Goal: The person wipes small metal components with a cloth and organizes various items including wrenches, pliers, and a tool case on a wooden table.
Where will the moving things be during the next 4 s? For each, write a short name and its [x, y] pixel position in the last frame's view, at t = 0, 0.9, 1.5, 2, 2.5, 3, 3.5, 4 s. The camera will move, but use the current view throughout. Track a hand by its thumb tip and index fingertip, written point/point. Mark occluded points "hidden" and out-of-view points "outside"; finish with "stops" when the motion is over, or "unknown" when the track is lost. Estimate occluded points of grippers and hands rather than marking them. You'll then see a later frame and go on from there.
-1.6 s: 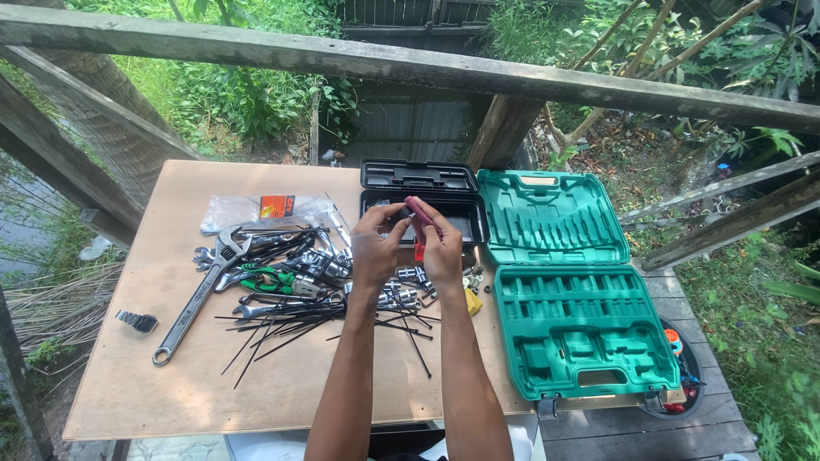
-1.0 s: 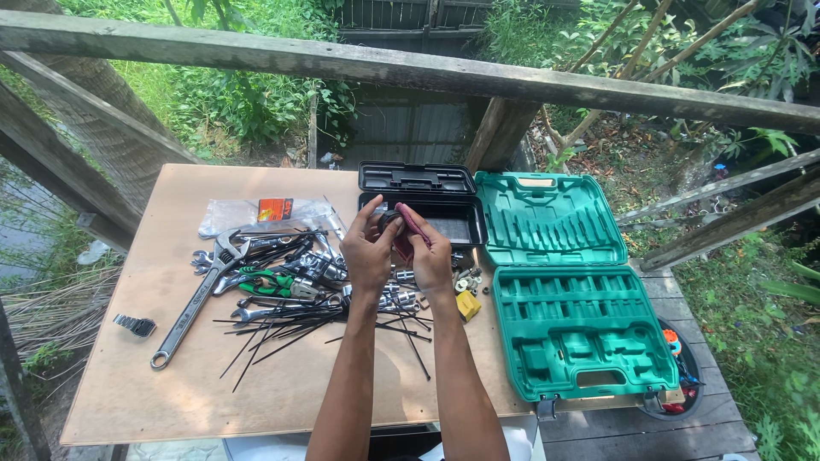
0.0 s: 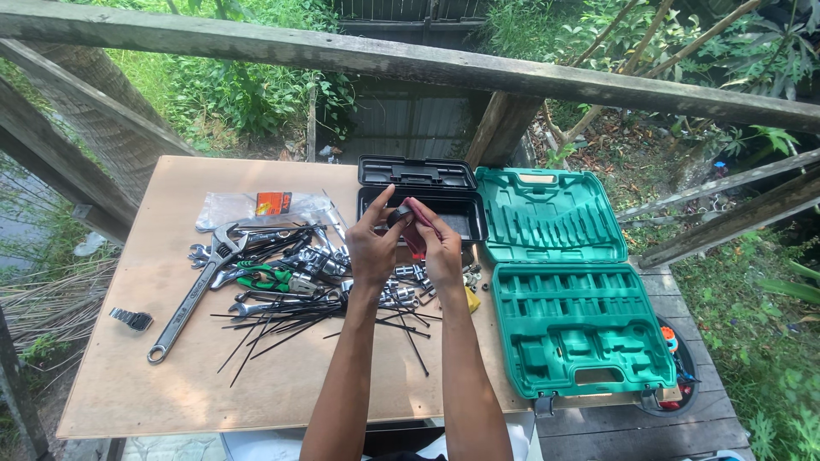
maroon cloth: [415, 220] [431, 217] [414, 203] [433, 220] [428, 214] [427, 212] [418, 215] [409, 210]
left hand: [407, 217]/[391, 184] [414, 218]/[412, 203] [408, 214]/[407, 196] [420, 224]/[419, 217] [407, 220]/[406, 208] stops
right hand: [420, 223]/[409, 202] [431, 220]/[425, 192] [419, 221]/[414, 196] [425, 221]/[428, 197] [435, 218]/[432, 192] [430, 215]/[430, 189] [423, 219]/[415, 196] [412, 221]/[402, 198]

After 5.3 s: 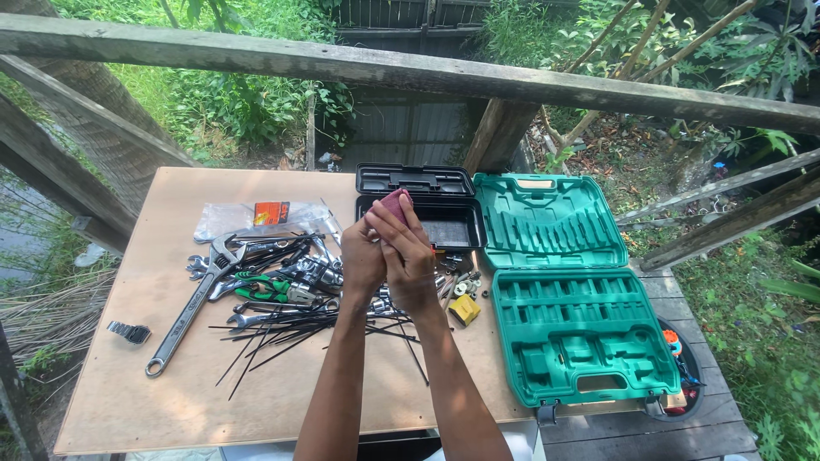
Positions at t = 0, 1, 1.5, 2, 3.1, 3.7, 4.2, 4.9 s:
maroon cloth: [393, 209] [405, 216] [408, 227] [402, 236] [414, 239] [413, 241] [388, 226] [422, 230]
left hand: [399, 223]/[399, 210] [382, 232]/[393, 222] [397, 243]/[398, 229] [391, 237]/[371, 210] [386, 238]/[393, 218] [397, 245]/[394, 220] [391, 240]/[398, 220] [383, 238]/[386, 221]
right hand: [390, 236]/[376, 212] [409, 228]/[406, 204] [416, 231]/[404, 211] [409, 239]/[394, 220] [408, 235]/[411, 214] [409, 239]/[413, 215] [396, 242]/[386, 217] [434, 232]/[429, 210]

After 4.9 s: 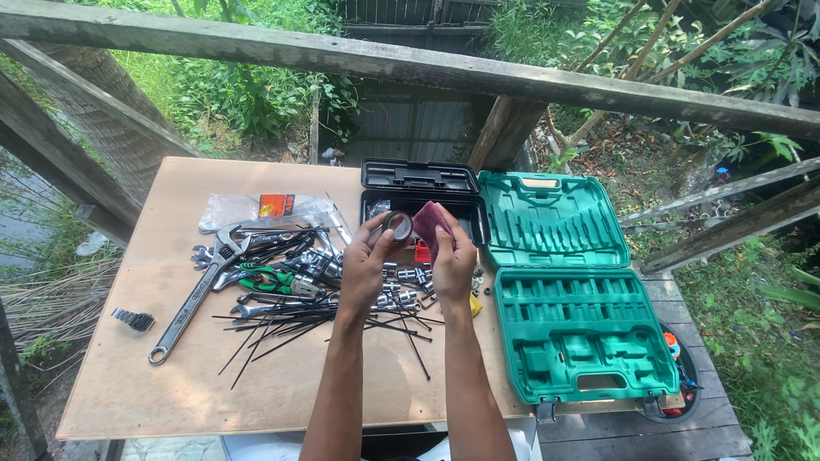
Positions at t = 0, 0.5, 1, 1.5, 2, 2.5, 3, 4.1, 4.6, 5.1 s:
black tape roll: [397, 227] [385, 232] [400, 215] [399, 222] [357, 219] [207, 265] [192, 269] [397, 226] [393, 198] [383, 195]
maroon cloth: [429, 223] [400, 214] [418, 222] [412, 210] [388, 225] [268, 263] [243, 293] stops
left hand: [390, 231]/[393, 214] [398, 231]/[399, 204] [401, 227]/[404, 208] [405, 226]/[410, 210] [346, 225]/[356, 212] [199, 272]/[204, 265] [184, 276]/[189, 261] [386, 236]/[376, 221] [382, 203]/[380, 197] [379, 201]/[371, 193]
right hand: [441, 226]/[436, 204] [404, 230]/[396, 208] [422, 222]/[414, 198] [420, 226]/[416, 198] [396, 223]/[392, 215] [260, 257]/[261, 240] [236, 263]/[232, 244] [407, 228]/[409, 214] [408, 208]/[404, 193] [390, 212]/[393, 195]

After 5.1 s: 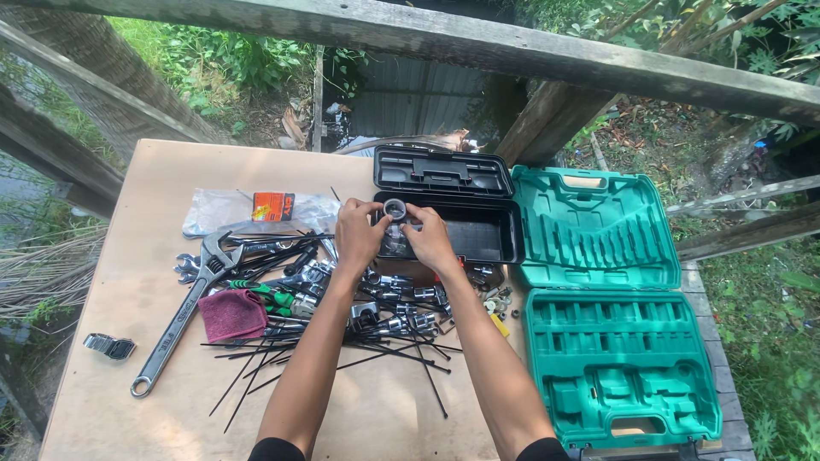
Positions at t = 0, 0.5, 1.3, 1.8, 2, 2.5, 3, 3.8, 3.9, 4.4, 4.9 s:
black tape roll: [395, 209] [389, 212] [387, 237] [396, 241] stops
black cable tie: hidden hidden hidden [374, 290] [373, 289] [382, 279] [458, 244] [473, 254] [472, 254] [464, 262] [451, 277]
left hand: [389, 218]/[380, 207] [385, 221]/[377, 210] [384, 250]/[378, 239] [369, 297]/[371, 285] [365, 296]/[369, 286] [362, 284]/[360, 278] [406, 250]/[404, 242] [420, 260]/[420, 243] [435, 266]/[423, 244] [430, 266]/[418, 250] [457, 282]/[444, 268]
right hand: [402, 227]/[406, 205] [402, 235]/[402, 206] [424, 263]/[419, 248] [385, 297]/[384, 286] [381, 301]/[380, 289] [396, 288]/[398, 280] [506, 256]/[509, 253] [534, 264]/[527, 252] [534, 265]/[528, 246] [521, 269]/[510, 247] [472, 275]/[462, 264]

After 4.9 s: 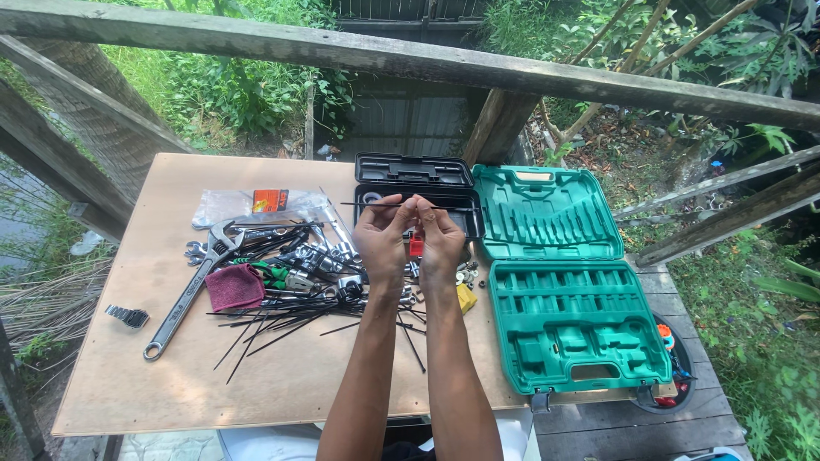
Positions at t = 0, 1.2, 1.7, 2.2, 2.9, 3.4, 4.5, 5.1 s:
black cable tie: [407, 206] [404, 211] [397, 211] [401, 212] [393, 219] stops
left hand: [410, 205]/[401, 198] [388, 211]/[384, 203] [366, 211]/[360, 202] [359, 212]/[352, 201] [388, 218]/[382, 213] [360, 216]/[351, 210] [384, 217]/[376, 210] [352, 214]/[341, 209]
right hand: [423, 205]/[417, 200] [423, 211]/[413, 205] [438, 213]/[433, 211] [448, 213]/[439, 207] [400, 219]/[395, 215] [445, 217]/[438, 217] [425, 221]/[419, 216] [446, 217]/[436, 215]

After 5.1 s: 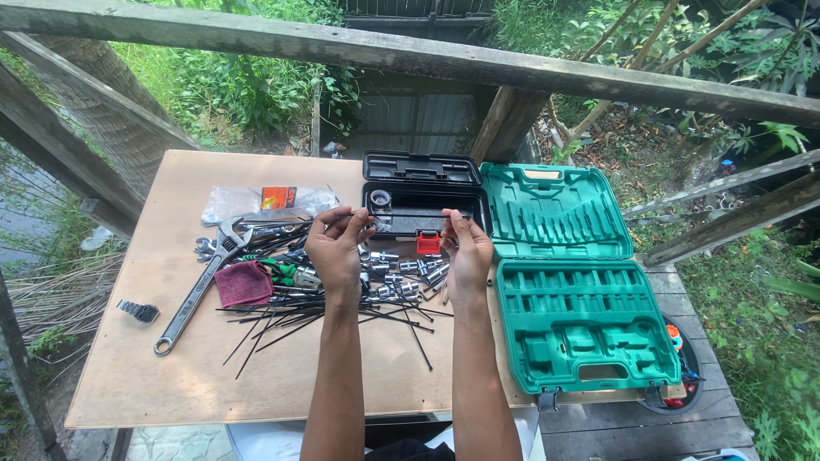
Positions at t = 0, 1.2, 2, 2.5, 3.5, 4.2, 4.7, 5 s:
clear plastic bag with orange label: [270, 204] [265, 192] [265, 174] [274, 168] [254, 167] [254, 168] [256, 184] [249, 179]
black cable tie: [406, 216] [371, 168] [360, 157] [282, 153] [247, 170] [242, 174] [246, 189] [238, 183]
black cable tie: hidden hidden hidden hidden hidden [290, 196] [328, 204] [369, 187]
left hand: [363, 212]/[352, 207] [310, 213]/[310, 172] [282, 194]/[297, 146] [281, 186]/[292, 138] [273, 171]/[280, 138] [273, 175]/[281, 145] [302, 206]/[304, 168] [336, 184]/[337, 187]
right hand: [457, 216]/[447, 214] [419, 172]/[419, 165] [413, 160]/[413, 152] [326, 155]/[315, 147] [324, 189]/[324, 187] [312, 196]/[314, 195] [363, 206]/[367, 200] [408, 192]/[410, 188]

